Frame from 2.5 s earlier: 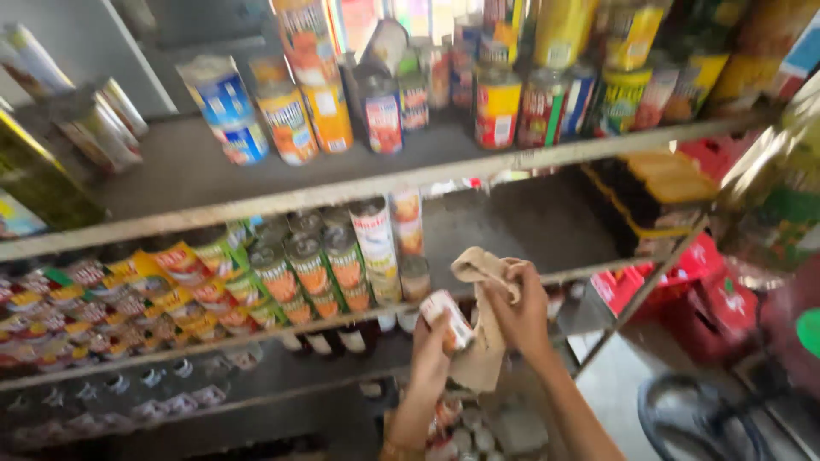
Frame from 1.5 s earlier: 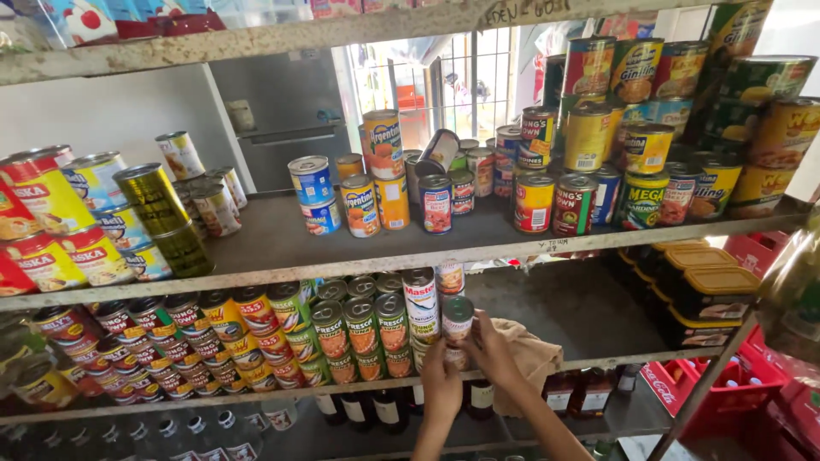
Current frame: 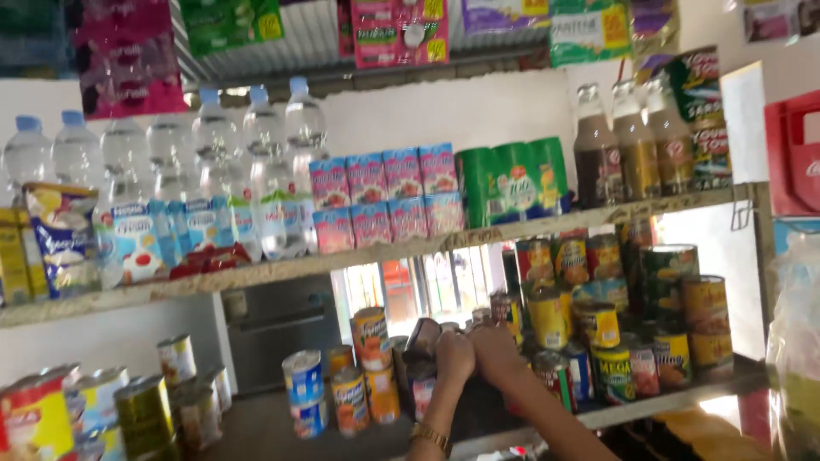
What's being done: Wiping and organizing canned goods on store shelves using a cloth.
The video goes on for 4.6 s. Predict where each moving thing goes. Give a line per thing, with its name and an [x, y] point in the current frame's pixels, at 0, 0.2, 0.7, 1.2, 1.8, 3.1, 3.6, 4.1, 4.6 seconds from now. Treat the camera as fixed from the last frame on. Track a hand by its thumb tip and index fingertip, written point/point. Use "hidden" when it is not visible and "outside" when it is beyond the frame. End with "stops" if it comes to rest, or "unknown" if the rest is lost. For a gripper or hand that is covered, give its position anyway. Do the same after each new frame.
white and orange tuna can: hidden hidden [449, 330] [463, 337] [495, 406] outside outside outside outside
left hand: [462, 334]/[462, 335] [450, 316]/[460, 335] [444, 320]/[459, 330] [448, 332]/[456, 335] [505, 418]/[489, 383] outside outside outside outside
right hand: [471, 348]/[470, 342] [466, 355]/[468, 343] [453, 352]/[455, 329] [455, 346]/[455, 324] [492, 409]/[494, 367] outside outside outside outside

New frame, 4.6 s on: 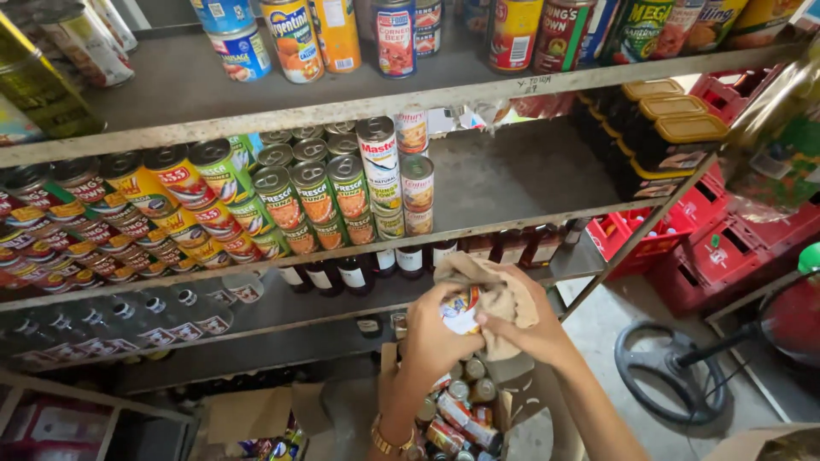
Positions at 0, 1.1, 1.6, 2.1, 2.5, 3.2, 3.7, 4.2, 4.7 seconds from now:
beige cloth: [493, 298] [479, 302] [484, 291] [493, 289] [487, 282] [474, 268] [474, 263] [476, 263] [477, 272]
white and orange tuna can: [460, 311] [465, 325] [457, 313] [459, 314] [461, 312] [443, 299] stops
left hand: [485, 328]/[466, 291] [488, 323]/[471, 291] [480, 340]/[471, 295] [481, 341]/[470, 290] [482, 336]/[467, 293] [427, 277]/[444, 274] [427, 273]/[444, 272] [414, 280]/[437, 278] [423, 274]/[440, 274]
right hand: [482, 321]/[486, 270] [481, 297]/[470, 265] [481, 312]/[471, 262] [493, 306]/[486, 255] [481, 303]/[486, 256] [472, 278]/[480, 254] [468, 274]/[471, 258] [473, 264]/[476, 245] [477, 270]/[481, 249]

